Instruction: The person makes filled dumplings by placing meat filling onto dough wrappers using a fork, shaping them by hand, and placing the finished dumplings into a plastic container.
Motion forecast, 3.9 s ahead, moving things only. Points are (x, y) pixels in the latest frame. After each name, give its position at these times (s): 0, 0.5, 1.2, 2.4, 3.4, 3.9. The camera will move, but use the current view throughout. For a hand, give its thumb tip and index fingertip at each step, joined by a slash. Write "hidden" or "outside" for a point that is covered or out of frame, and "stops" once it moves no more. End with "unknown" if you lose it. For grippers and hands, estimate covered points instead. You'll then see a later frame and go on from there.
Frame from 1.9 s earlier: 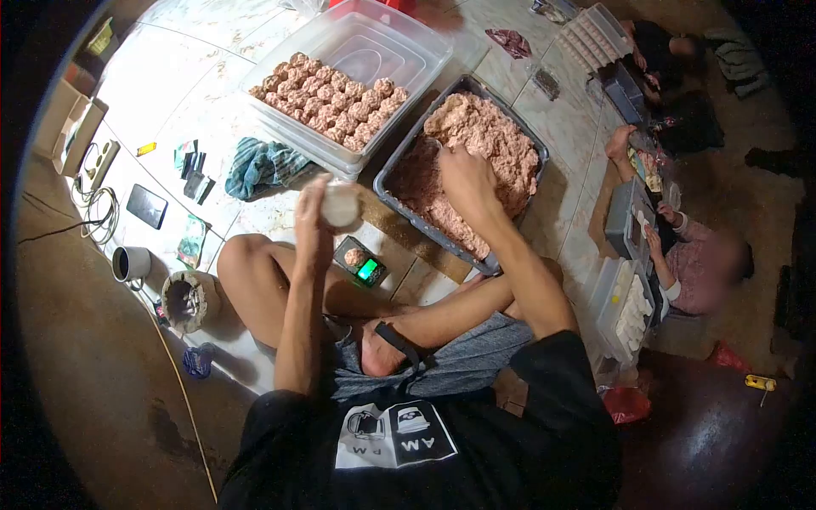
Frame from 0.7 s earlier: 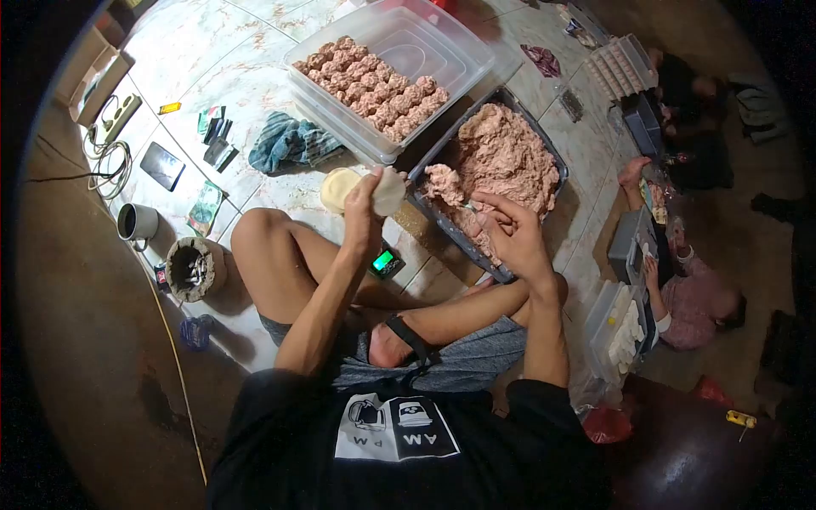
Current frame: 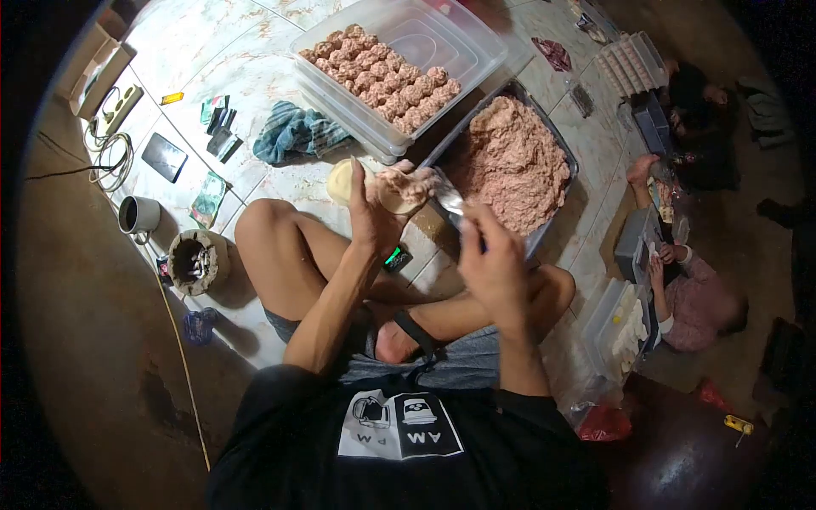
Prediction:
fork with blue handle: (459, 210) (432, 219) (468, 183) (487, 217) (445, 250) (471, 224)
dough wrapper with meat filling: (399, 190) (400, 199) (359, 186) (396, 202) (414, 218) (407, 198)
left hand: (356, 161)/(408, 164) (343, 174)/(407, 179) (334, 164)/(369, 160) (428, 217)/(418, 204) (449, 241)/(430, 213) (444, 218)/(418, 203)
right hand: (467, 223)/(465, 213) (438, 230)/(435, 221) (472, 186)/(473, 185) (476, 218)/(475, 216) (447, 254)/(446, 253) (475, 235)/(474, 236)

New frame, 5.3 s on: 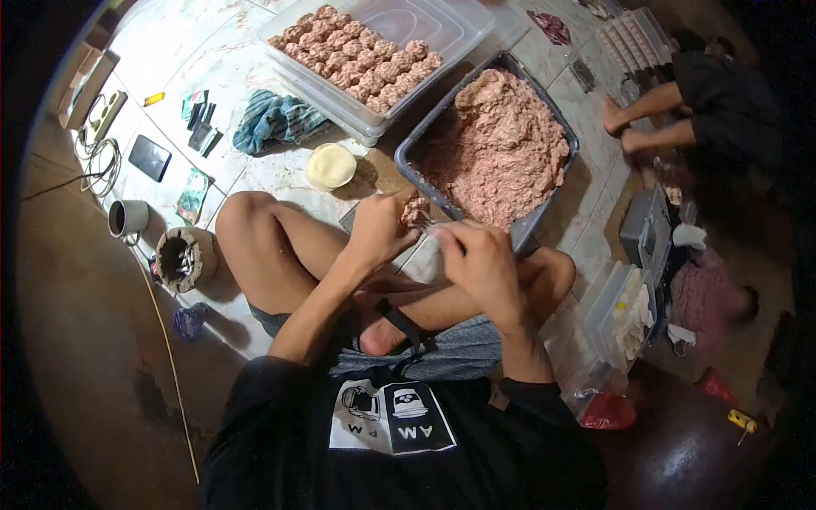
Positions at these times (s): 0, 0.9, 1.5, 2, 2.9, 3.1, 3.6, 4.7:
fork with blue handle: (437, 229) (438, 223) (465, 216) (476, 207) (417, 212) (474, 190) (482, 182) (488, 199)
dough wrapper with meat filling: (413, 212) (402, 213) (395, 201) (401, 186) (390, 204) (381, 181) (374, 174) (343, 174)
left hand: (413, 222)/(407, 209) (417, 226)/(408, 214) (425, 222)/(418, 198) (423, 213)/(408, 184) (407, 194)/(393, 165) (414, 194)/(389, 184) (409, 185)/(389, 182) (372, 178)/(359, 173)
right hand: (442, 230)/(444, 232) (443, 223)/(454, 226) (458, 209)/(471, 214) (478, 201)/(481, 201) (398, 228)/(406, 229) (472, 191)/(477, 196) (483, 183)/(488, 185) (365, 236)/(353, 218)

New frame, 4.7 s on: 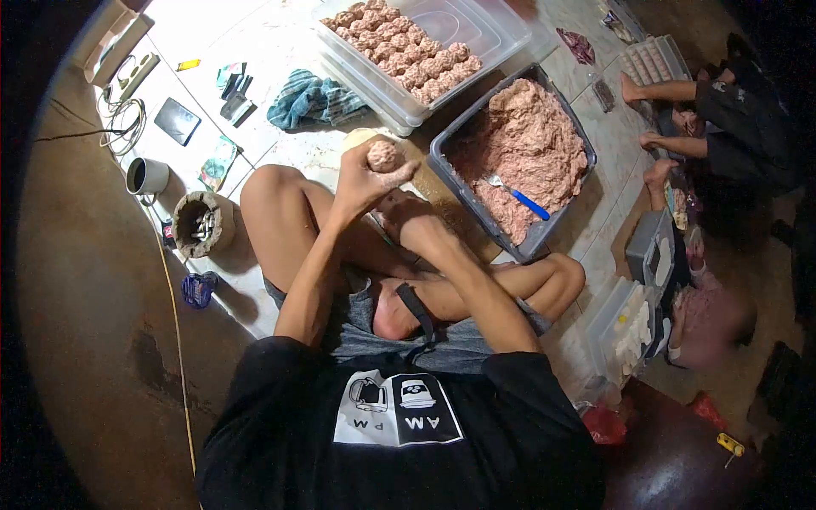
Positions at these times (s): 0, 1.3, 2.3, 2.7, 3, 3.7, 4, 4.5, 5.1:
fork with blue handle: (516, 195) (503, 157) (515, 173) (524, 187) (480, 169) (478, 156) (472, 162) (484, 199) (535, 185)
dough wrapper with meat filling: (383, 156) (389, 172) (411, 179) (436, 175) (392, 169) (399, 172) (396, 168) (422, 189) (412, 181)
left hand: (410, 163)/(397, 157) (420, 174)/(413, 164) (441, 176)/(427, 185) (458, 185)/(450, 173) (419, 168)/(408, 174) (430, 176)/(415, 178) (432, 175)/(417, 168) (437, 201)/(430, 194) (436, 201)/(431, 178)
right hand: (389, 222)/(379, 203) (507, 167)/(509, 165) (527, 174)/(527, 174) (533, 188)/(533, 190) (485, 167)/(485, 166) (487, 155)/(489, 150) (479, 159)/(481, 154) (483, 194)/(485, 190) (538, 184)/(538, 183)

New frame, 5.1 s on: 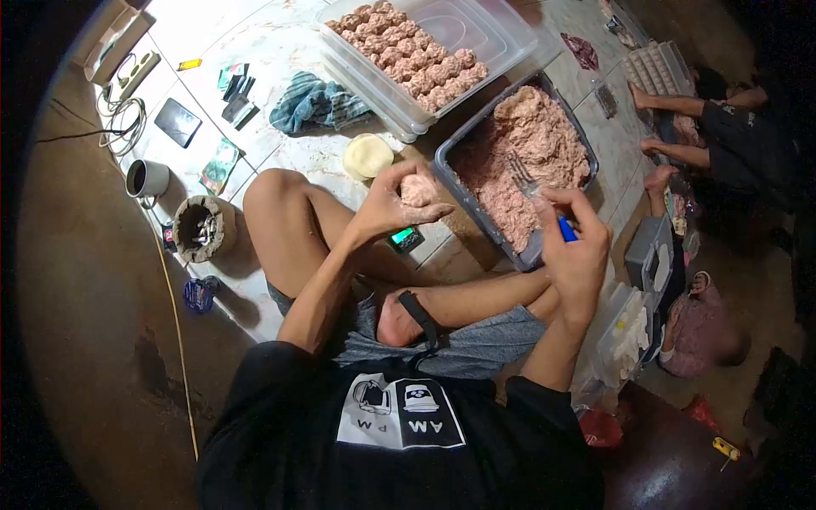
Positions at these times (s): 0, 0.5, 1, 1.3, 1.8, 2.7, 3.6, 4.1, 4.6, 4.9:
fork with blue handle: (539, 196) (472, 202) (492, 207) (504, 210) (504, 210) (504, 210) (513, 216) (498, 195) (519, 199) (500, 196)
dough wrapper with meat filling: (417, 190) (368, 160) (366, 167) (386, 170) (366, 168) (432, 23) (435, 32) stops
shaped meat dumpling: hidden (390, 208) (475, 181) (485, 62) (443, 41) (449, 45) stops
dough wrapper with meat filling: hidden hidden hidden hidden hidden hidden hidden (350, 127) (435, 177) (436, 177)
left hand: (441, 211)/(437, 187) (415, 161)/(399, 160) (401, 169)/(385, 161) (422, 181)/(405, 168) (404, 158)/(385, 157) (358, 132)/(359, 135) (383, 162)/(383, 153) (332, 122)/(337, 119) (443, 161)/(450, 164) (441, 163)/(451, 166)
right hand: (544, 200)/(545, 198) (470, 209)/(469, 191) (461, 188)/(463, 167) (472, 66)/(471, 53) (431, 25)/(448, 42) outside/(426, 21) (509, 193)/(517, 193) (506, 198)/(507, 197) (504, 201)/(505, 201) (506, 203)/(504, 205)

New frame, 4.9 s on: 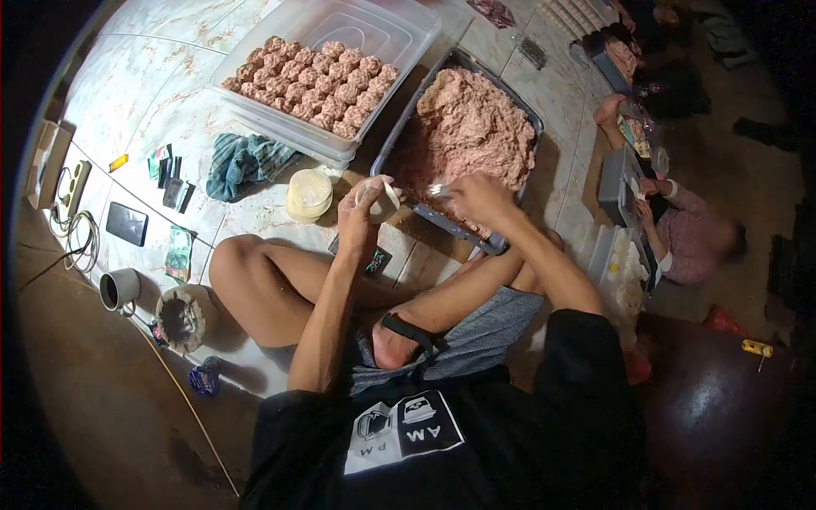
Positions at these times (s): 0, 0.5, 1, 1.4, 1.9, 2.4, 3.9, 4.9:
fork with blue handle: (449, 191) (441, 180) (403, 210) (439, 179) (451, 169) (386, 222) (373, 221) (417, 194)
dough wrapper with meat filling: (377, 199) (371, 202) (359, 207) (315, 198) (328, 206) (327, 212) (331, 210) (368, 197)
left hand: (377, 184)/(388, 182) (357, 184)/(372, 179) (378, 206)/(371, 187) (328, 184)/(323, 181) (298, 187)/(332, 177) (285, 204)/(330, 189) (277, 196)/(328, 176) (394, 207)/(392, 196)
right hand: (457, 196)/(457, 198) (441, 183)/(436, 174) (407, 227)/(401, 219) (446, 182)/(443, 179) (458, 173)/(452, 167) (396, 231)/(395, 224) (383, 224)/(382, 220) (397, 184)/(400, 191)

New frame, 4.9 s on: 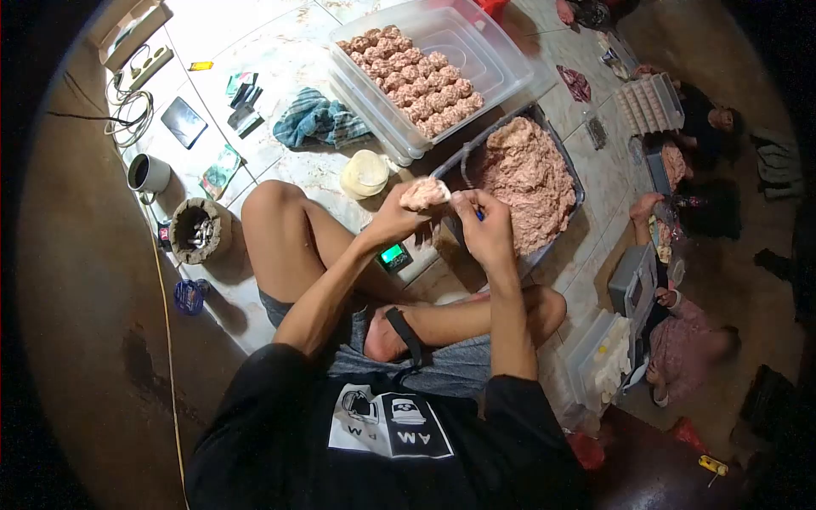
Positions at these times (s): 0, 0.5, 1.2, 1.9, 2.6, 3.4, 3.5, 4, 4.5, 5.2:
fork with blue handle: (469, 207) (453, 243) (461, 236) (461, 253) (486, 248) (458, 249) (451, 248) (457, 248) (456, 249) (520, 232)
dough wrapper with meat filling: (425, 194) (423, 222) (417, 199) (415, 203) (427, 214) (433, 222) (431, 220) (434, 227) (435, 232) (440, 223)
left hand: (444, 211)/(444, 202) (430, 238)/(439, 219) (438, 228)/(430, 200) (446, 234)/(438, 209) (451, 238)/(432, 224) (444, 222)/(436, 201) (447, 219)/(434, 198) (440, 235)/(432, 222) (424, 245)/(427, 225) (450, 239)/(440, 223)
right hand: (456, 192)/(453, 200) (453, 241)/(451, 233) (467, 250)/(466, 245) (456, 261)/(453, 261) (485, 249)/(486, 252) (464, 249)/(463, 253) (461, 254)/(461, 258) (458, 249)/(465, 259) (464, 250)/(467, 263) (517, 238)/(515, 242)

